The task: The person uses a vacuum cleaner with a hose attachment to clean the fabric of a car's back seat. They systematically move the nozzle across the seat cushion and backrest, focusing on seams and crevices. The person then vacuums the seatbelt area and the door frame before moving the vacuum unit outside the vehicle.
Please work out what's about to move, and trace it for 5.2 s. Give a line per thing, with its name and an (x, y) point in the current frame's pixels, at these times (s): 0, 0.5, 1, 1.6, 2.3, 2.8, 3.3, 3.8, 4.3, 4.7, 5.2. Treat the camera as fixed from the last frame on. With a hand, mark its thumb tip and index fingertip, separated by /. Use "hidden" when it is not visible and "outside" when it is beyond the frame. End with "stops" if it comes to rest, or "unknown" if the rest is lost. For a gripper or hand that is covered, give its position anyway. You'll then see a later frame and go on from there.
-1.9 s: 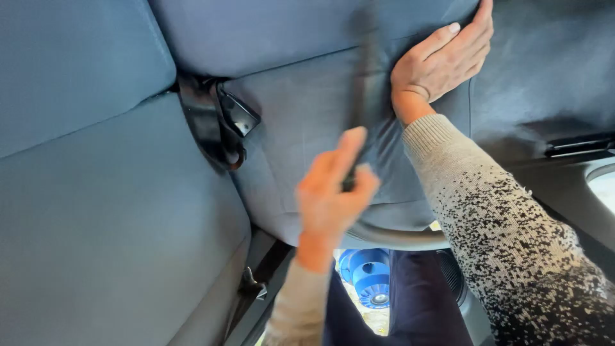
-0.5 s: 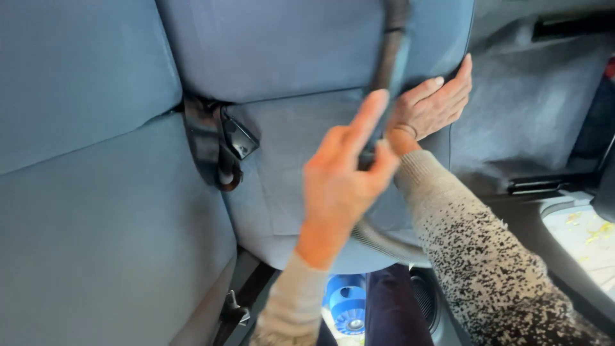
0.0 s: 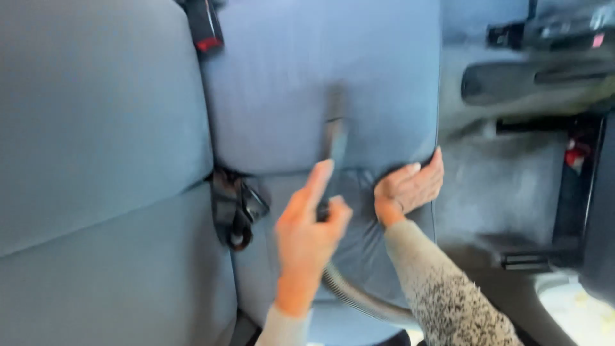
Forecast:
black vacuum nozzle with grey ribbed hose: (333, 149) (304, 125) (318, 93) (369, 47) (316, 55) (345, 74) (273, 91) (235, 119) (283, 130) (280, 138) (328, 155)
left hand: (336, 198)/(324, 163) (311, 180)/(295, 143) (331, 147)/(312, 105) (365, 104)/(357, 54) (322, 108)/(297, 71) (340, 130)/(328, 89) (293, 141)/(272, 107) (260, 163)/(237, 133) (306, 175)/(286, 142) (301, 184)/(282, 151) (336, 205)/(329, 172)

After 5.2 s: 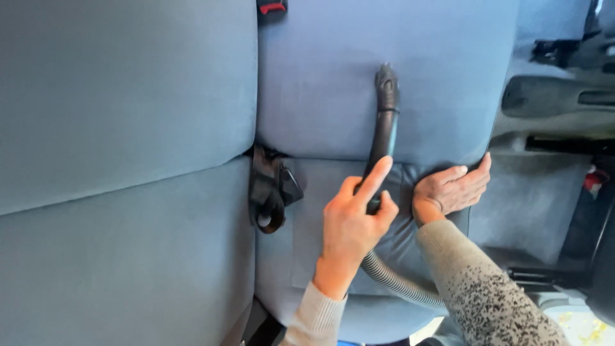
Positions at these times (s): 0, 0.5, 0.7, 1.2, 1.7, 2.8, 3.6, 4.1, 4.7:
black vacuum nozzle with grey ribbed hose: (384, 140) (312, 145) (348, 154) (333, 163) (281, 174) (336, 223) (460, 237) (427, 241) (480, 267)
left hand: (384, 195)/(385, 159) (323, 192)/(310, 159) (355, 206)/(348, 171) (336, 211)/(329, 180) (300, 219)/(284, 194) (339, 265)/(331, 242) (448, 285)/(454, 255) (414, 290)/(427, 255) (449, 306)/(471, 279)
right hand: (462, 163)/(490, 153) (464, 164)/(492, 154) (463, 163)/(489, 153) (465, 162)/(493, 154) (463, 163)/(490, 154) (521, 249)/(527, 230) (534, 288)/(541, 268) (572, 285)/(543, 259) (613, 320)/(550, 255)

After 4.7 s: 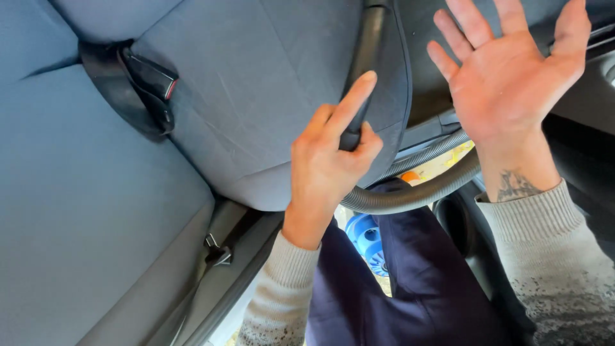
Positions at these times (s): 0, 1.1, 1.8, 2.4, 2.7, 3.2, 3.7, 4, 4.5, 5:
black vacuum nozzle with grey ribbed hose: (367, 54) (323, 98) (288, 140) (382, 132) (347, 149) (383, 152) (333, 176) (368, 182) (330, 206) (315, 169)
left hand: (353, 125)/(352, 76) (332, 162)/(325, 124) (300, 189)/(295, 157) (362, 186)/(365, 155) (357, 209)/(350, 176) (378, 205)/(385, 177) (336, 226)/(332, 200) (361, 233)/(359, 213) (338, 244)/(336, 229) (326, 217)/(314, 197)
right hand: (585, 25)/outside (549, 61)/(484, 21) (547, 75)/(491, 60) (540, 74)/(480, 60) (528, 73)/(475, 70) (529, 84)/(472, 83) (540, 90)/(486, 85) (530, 94)/(484, 86) (543, 81)/(494, 66) (538, 76)/(495, 60)

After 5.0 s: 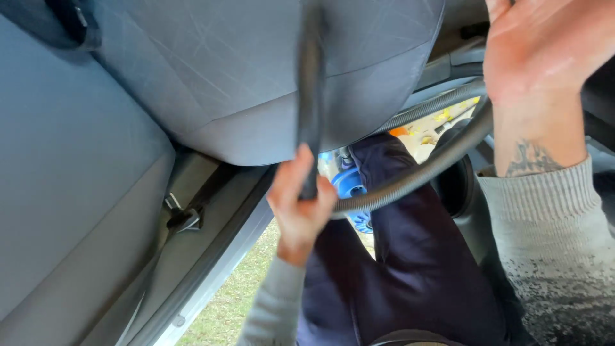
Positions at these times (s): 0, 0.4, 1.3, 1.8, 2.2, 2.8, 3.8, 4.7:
black vacuum nozzle with grey ribbed hose: (309, 120) (312, 135) (344, 0) (399, 87) (297, 157) (380, 143) (457, 131) (474, 98)
left hand: (322, 181)/(308, 156) (315, 196)/(309, 172) (307, 109)/(347, 44) (336, 172)/(398, 123) (284, 213)/(294, 188) (366, 202)/(377, 176) (282, 231)/(288, 205) (289, 211)/(301, 198)
right hand: outside outside outside/(558, 22) unknown

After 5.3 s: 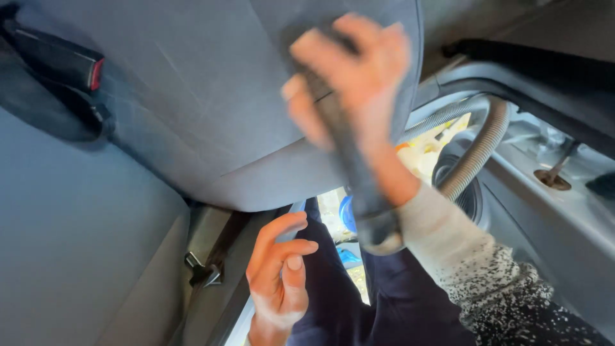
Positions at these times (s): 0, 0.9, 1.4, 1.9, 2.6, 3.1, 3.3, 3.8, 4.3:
black vacuum nozzle with grey ribbed hose: (348, 154) (266, 69) outside (221, 23) (215, 120) (278, 83) (206, 108) (221, 111) (269, 50)
left hand: (299, 253)/(311, 241) (301, 98)/(239, 50) (280, 81)/(219, 26) (282, 94)/(228, 60) (213, 103)/(166, 77) (279, 68)/(241, 39) (203, 92)/(175, 84) (226, 97)/(196, 81) (300, 65)/(277, 30)

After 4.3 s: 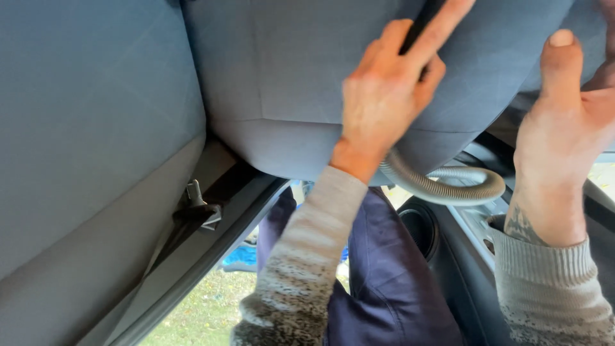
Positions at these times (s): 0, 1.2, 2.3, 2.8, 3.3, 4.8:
black vacuum nozzle with grey ribbed hose: (421, 21) (311, 76) (338, 43) (279, 57) (307, 65) (428, 92)
left hand: (432, 54)/(456, 7) (310, 61)/(297, 12) (336, 118)/(335, 80) (295, 120)/(282, 86) (325, 131)/(313, 94) (403, 155)/(421, 110)
right hand: (560, 43)/(569, 37) (538, 73)/(568, 21) (580, 54)/(566, 27) (572, 72)/(552, 60) (572, 69)/(548, 56) (545, 90)/(523, 78)

